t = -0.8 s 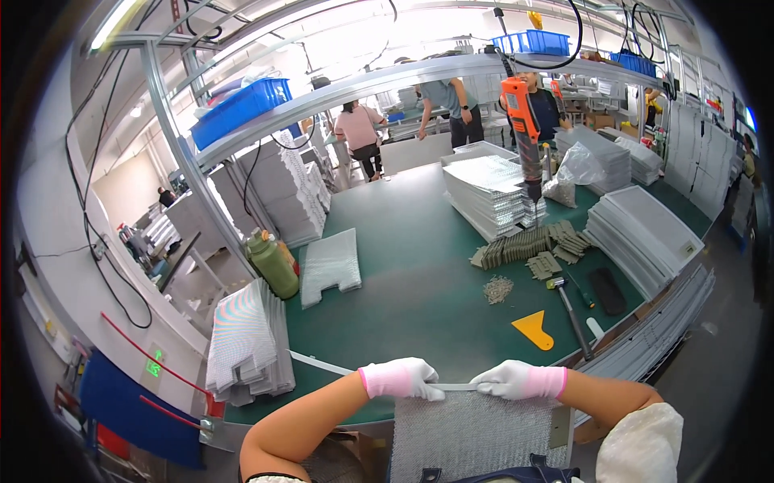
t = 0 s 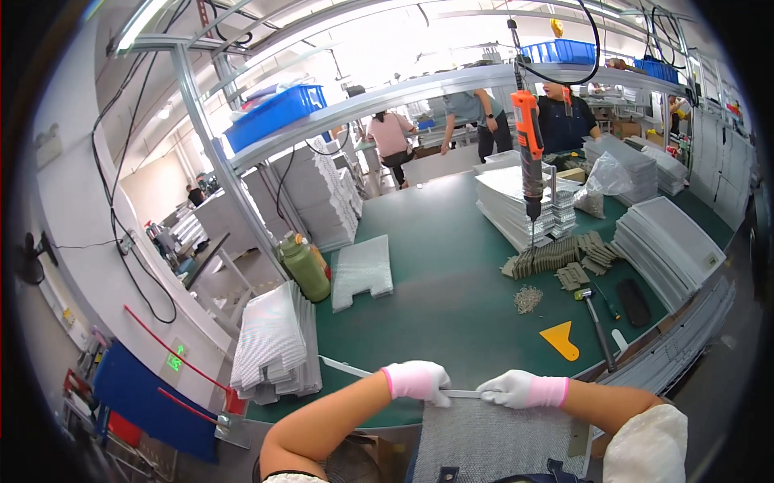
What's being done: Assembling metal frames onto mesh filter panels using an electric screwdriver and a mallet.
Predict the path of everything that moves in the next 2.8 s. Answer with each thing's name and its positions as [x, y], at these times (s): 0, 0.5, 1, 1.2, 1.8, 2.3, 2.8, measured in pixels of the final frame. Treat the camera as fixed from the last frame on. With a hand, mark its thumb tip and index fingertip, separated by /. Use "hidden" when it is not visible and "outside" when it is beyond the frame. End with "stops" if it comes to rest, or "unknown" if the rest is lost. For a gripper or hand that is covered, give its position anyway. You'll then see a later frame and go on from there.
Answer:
mesh filter panel with metal frame strip: [502, 442] [499, 445] [505, 442] [498, 442] [462, 363] [448, 448] [458, 444]
left hand: [448, 404]/[439, 394] [431, 409]/[423, 405] [336, 424]/[350, 431] [357, 458]/[368, 464] [370, 344]/[372, 328] [483, 370]/[482, 365] [447, 417]/[437, 413]
right hand: [485, 394]/[478, 392] [481, 402]/[473, 398] [487, 395]/[479, 393] [483, 396]/[476, 395] [513, 341]/[508, 339] [536, 464]/[542, 469] [501, 376]/[494, 373]

